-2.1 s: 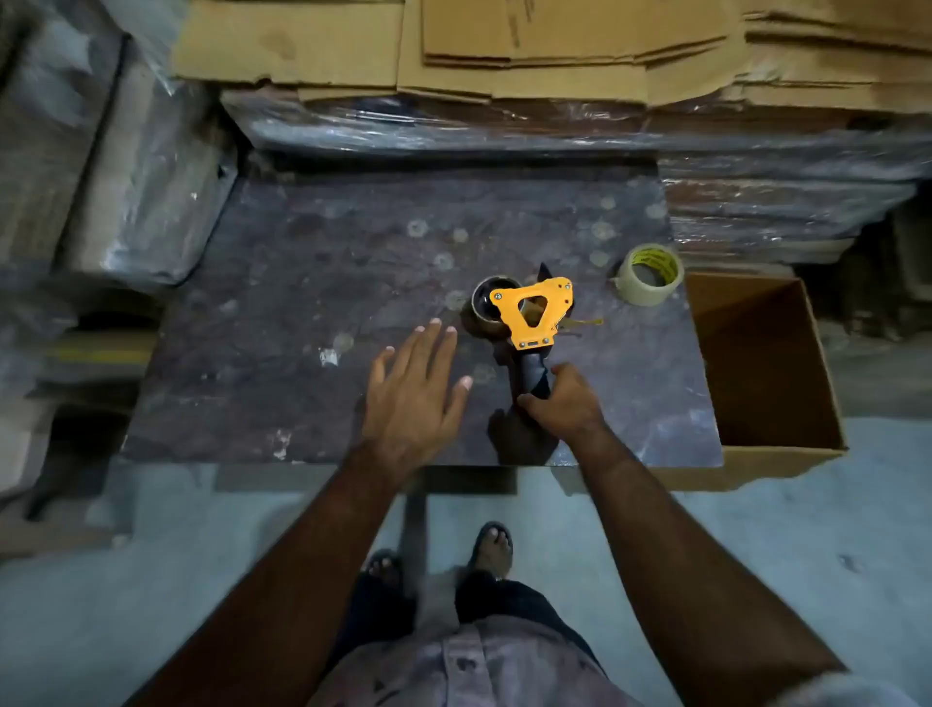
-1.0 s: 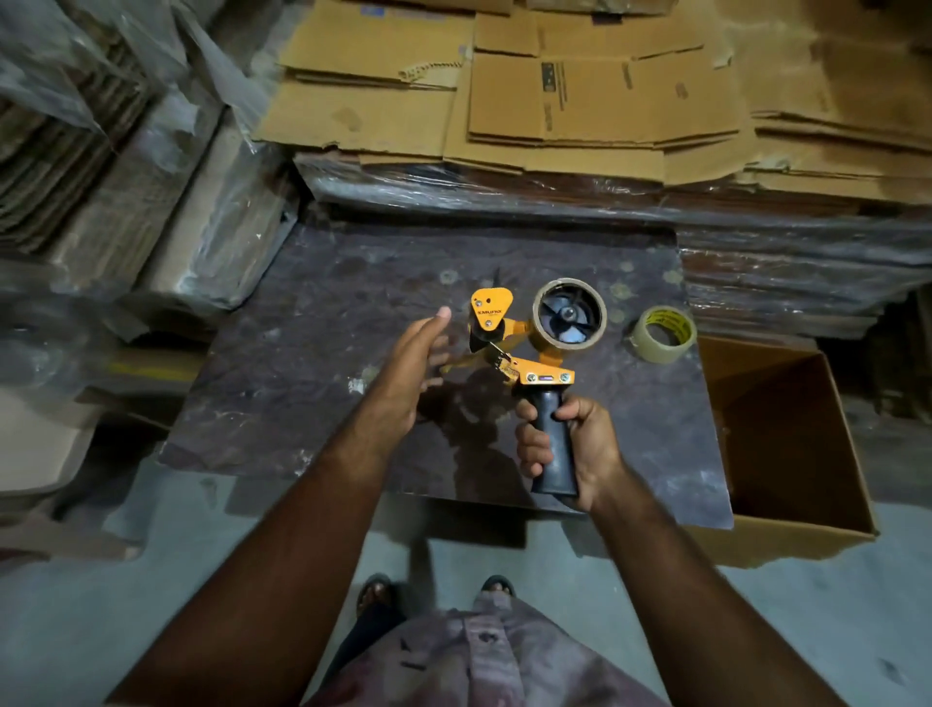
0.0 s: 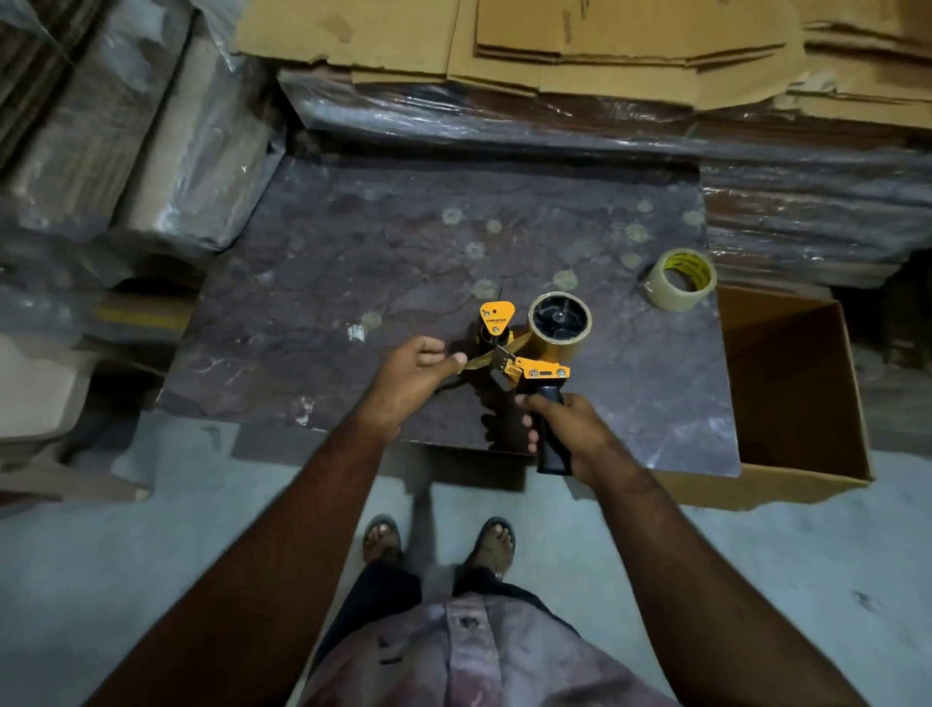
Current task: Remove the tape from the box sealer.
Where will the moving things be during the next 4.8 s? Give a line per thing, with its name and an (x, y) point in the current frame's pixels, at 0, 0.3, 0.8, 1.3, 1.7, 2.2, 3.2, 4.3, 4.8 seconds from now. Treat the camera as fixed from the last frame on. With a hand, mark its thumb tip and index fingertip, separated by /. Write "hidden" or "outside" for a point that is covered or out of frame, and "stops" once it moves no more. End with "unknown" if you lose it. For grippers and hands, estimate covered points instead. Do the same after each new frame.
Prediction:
orange and black tape dispenser: (534, 364) (528, 353) (562, 319) (557, 303) (564, 258) (495, 212) (397, 264) (486, 342) (495, 346)
brown tape roll: (558, 324) (551, 308) (591, 272) (609, 229) (617, 180) (538, 126) (400, 199) (509, 301) (522, 300)
left hand: (463, 357)/(450, 351) (482, 355)/(464, 309) (509, 251)/(504, 254) (460, 243)/(466, 242) (477, 236)/(463, 214) (451, 253)/(425, 257) (416, 249)/(500, 174) (448, 323)/(455, 290) (466, 333)/(469, 304)
right hand: (520, 403)/(519, 406) (515, 396)/(512, 402) (553, 370)/(550, 381) (536, 353)/(521, 363) (540, 299)/(545, 321) (474, 252)/(474, 275) (377, 300)/(374, 319) (478, 370)/(478, 380) (509, 370)/(522, 380)

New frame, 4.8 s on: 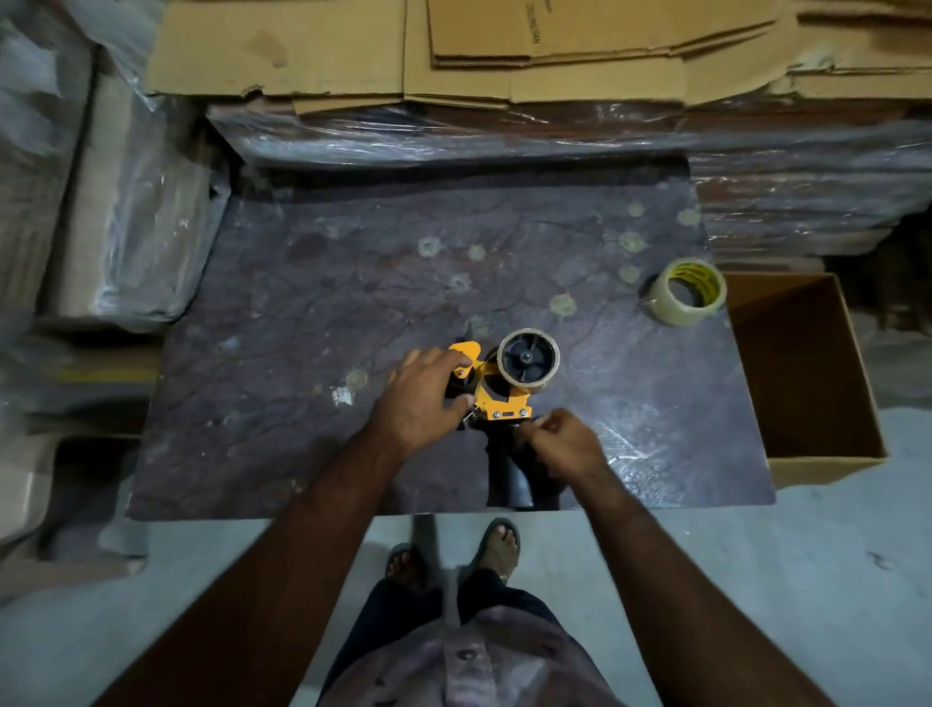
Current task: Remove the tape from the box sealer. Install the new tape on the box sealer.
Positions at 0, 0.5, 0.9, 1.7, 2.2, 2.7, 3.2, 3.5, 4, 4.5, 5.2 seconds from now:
brown tape roll: (527, 359) (528, 352) (528, 360) (522, 354) (531, 307) (555, 246) (549, 240) stops
clear tape roll with yellow core: (687, 292) (687, 292) (687, 292) (687, 292) (687, 292) (687, 292) (687, 292) (681, 295) (491, 306) (440, 354) (508, 334)
left hand: (467, 399)/(466, 363) (515, 347)/(516, 333) (519, 350)/(509, 348) (508, 346)/(490, 303) (527, 280)/(500, 285) (527, 264)/(496, 271) (579, 288)/(559, 291) (603, 303)/(580, 303) (482, 291)/(469, 253) (398, 327)/(397, 324) (452, 268)/(456, 284)
right hand: (518, 426)/(534, 434) (547, 350)/(559, 356) (537, 361)/(559, 360) (531, 353)/(551, 351) (502, 353)/(553, 265) (544, 266)/(580, 222) (641, 264)/(659, 245) (682, 316)/(671, 305) (492, 316)/(485, 302) (396, 356)/(420, 341) (489, 332)/(491, 310)

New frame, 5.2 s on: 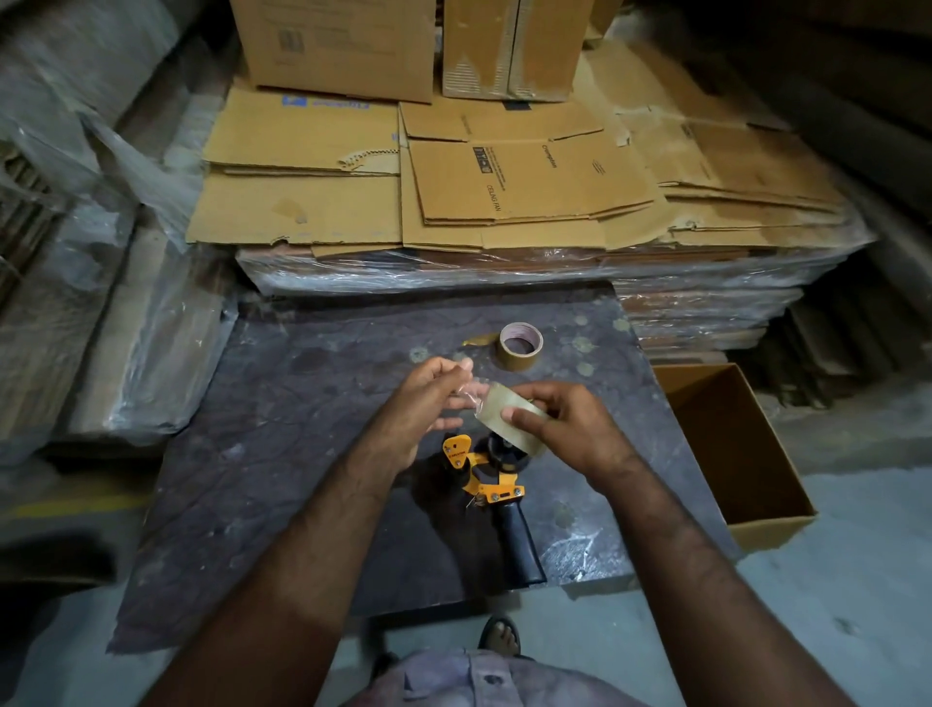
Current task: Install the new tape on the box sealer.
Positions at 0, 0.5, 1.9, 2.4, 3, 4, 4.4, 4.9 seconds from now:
orange and black tape dispenser: (494, 483) (494, 483) (494, 483) (494, 487) (489, 490) (489, 492) (481, 506) (487, 504)
clear tape roll with yellow core: (510, 417) (522, 411) (518, 429) (517, 432) (498, 440) (497, 439) (494, 453) (499, 451)
left hand: (471, 367)/(472, 379) (502, 395)/(507, 389) (506, 413)/(500, 410) (496, 439)/(495, 439) (486, 475)/(478, 479) (507, 442)/(487, 412) (490, 469)/(487, 431) (488, 457)/(487, 420)
right hand: (504, 412)/(501, 396) (534, 403)/(532, 364) (526, 444)/(530, 400) (520, 462)/(525, 401) (521, 469)/(490, 403) (516, 468)/(499, 397) (512, 477)/(495, 415) (507, 477)/(505, 410)

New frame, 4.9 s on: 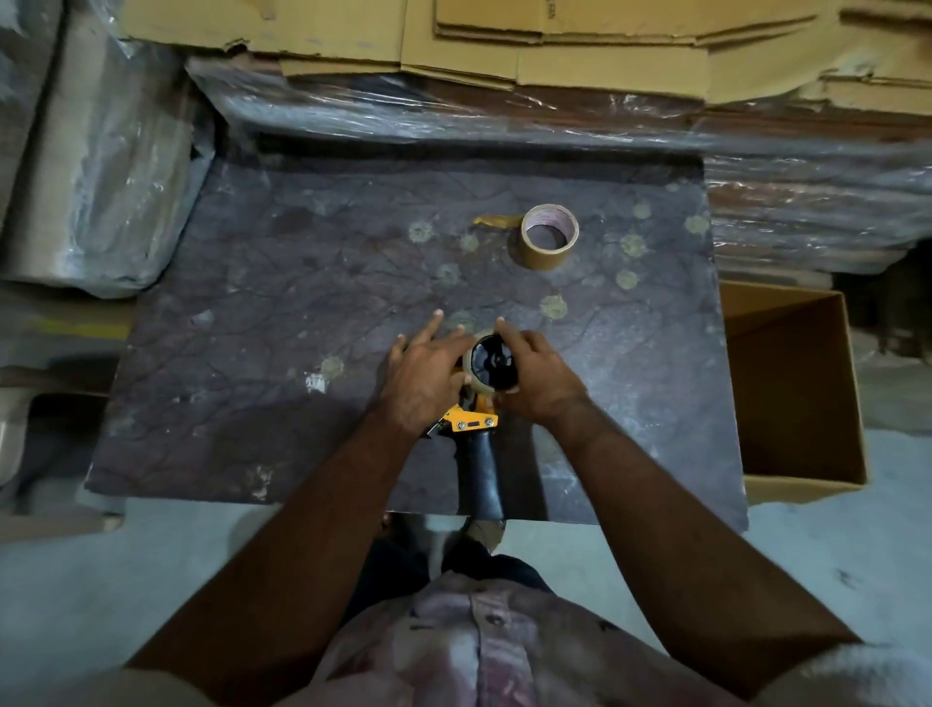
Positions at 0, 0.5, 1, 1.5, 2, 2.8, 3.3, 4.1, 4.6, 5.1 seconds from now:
orange and black tape dispenser: (470, 417) (466, 411) (469, 408) (460, 365) (381, 400) (424, 337) (485, 360) (434, 400) (437, 410) (414, 389)
clear tape roll with yellow core: (494, 363) (489, 363) (497, 362) (523, 303) (450, 296) (539, 236) (591, 229) (516, 240) (527, 243) (513, 238)
left hand: (467, 375)/(477, 330) (410, 410)/(423, 372) (407, 429)/(417, 385) (405, 362)/(399, 331) (456, 346)/(412, 309) (301, 288)/(276, 289) (267, 241)/(256, 240) (216, 78)/(203, 54) (247, 131)/(292, 90) (358, 346)/(306, 79)
right hand: (488, 401)/(504, 320) (503, 453)/(486, 450) (480, 439)/(464, 453) (453, 397)/(441, 419) (380, 412)/(355, 447) (446, 360)/(415, 401) (498, 384)/(466, 430) (483, 435)/(447, 491) (470, 431)/(432, 496) (448, 413)/(411, 470)

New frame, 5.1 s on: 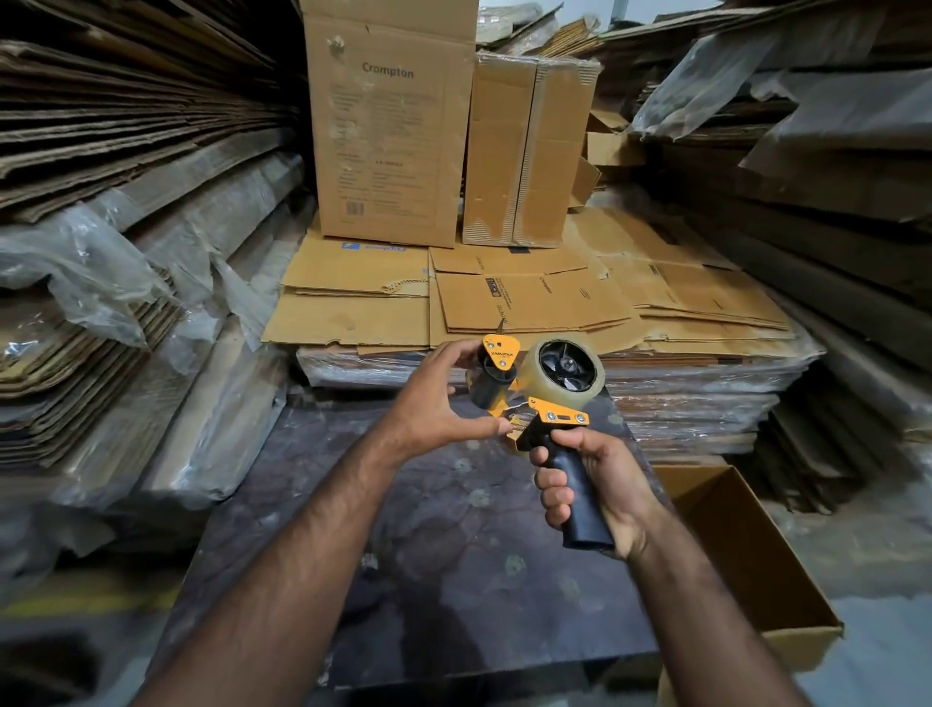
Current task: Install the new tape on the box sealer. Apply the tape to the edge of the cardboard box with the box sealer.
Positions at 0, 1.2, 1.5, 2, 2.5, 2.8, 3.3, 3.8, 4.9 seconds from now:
orange and black tape dispenser: (548, 410) (538, 437) (534, 438) (549, 436) (580, 464) (603, 465) (625, 493) (646, 514) (708, 622)
clear tape roll with yellow core: (564, 370) (495, 408) (482, 442) (500, 440) (544, 428) (625, 412) (650, 445) (672, 460) (706, 574)
left hand: (506, 423)/(483, 343) (472, 364)/(477, 397) (500, 401)/(481, 429) (526, 411)/(505, 419) (536, 388)/(532, 416) (501, 419)/(508, 448) (544, 427)/(545, 439) (574, 435)/(568, 444) (621, 543)/(630, 543)
right hand: (547, 439)/(541, 458) (537, 467)/(544, 479) (541, 483)/(568, 486) (552, 483)/(583, 477) (581, 498)/(593, 501) (595, 506)/(601, 514) (628, 533)/(626, 545) (647, 555)/(651, 569) (741, 626)/(719, 687)

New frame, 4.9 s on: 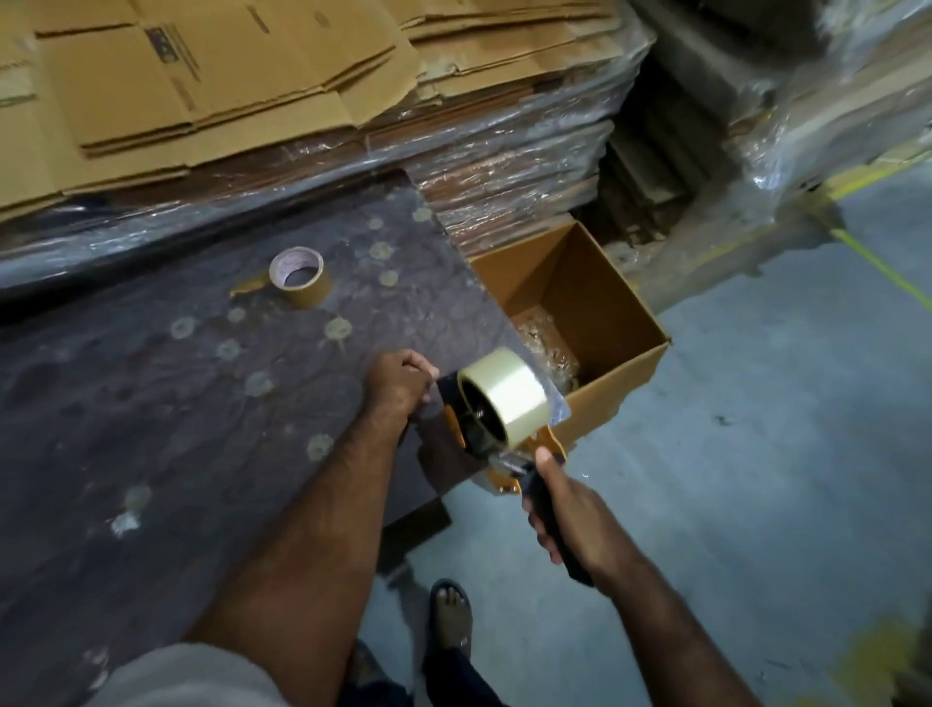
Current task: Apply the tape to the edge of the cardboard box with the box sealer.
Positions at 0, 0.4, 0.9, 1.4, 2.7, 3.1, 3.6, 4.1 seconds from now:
orange and black tape dispenser: (507, 452) (532, 477) (523, 468) (561, 526) (570, 536) (561, 545) (551, 519) (592, 552)
clear tape roll with yellow core: (502, 398) (520, 436) (510, 426) (555, 480) (598, 480) (577, 488) (534, 475) (618, 492)
left hand: (426, 380)/(432, 379) (448, 370)/(449, 371) (451, 372)/(455, 345) (506, 423)/(482, 386) (519, 433)/(476, 379) (524, 445)/(470, 367) (506, 432)/(465, 377) (529, 445)/(455, 365)
right hand: (538, 446)/(523, 513) (559, 477)/(548, 534) (551, 464)/(540, 515) (599, 525)/(584, 585) (602, 532)/(572, 599) (547, 599)/(579, 607) (568, 569)/(575, 567) (573, 607)/(607, 614)

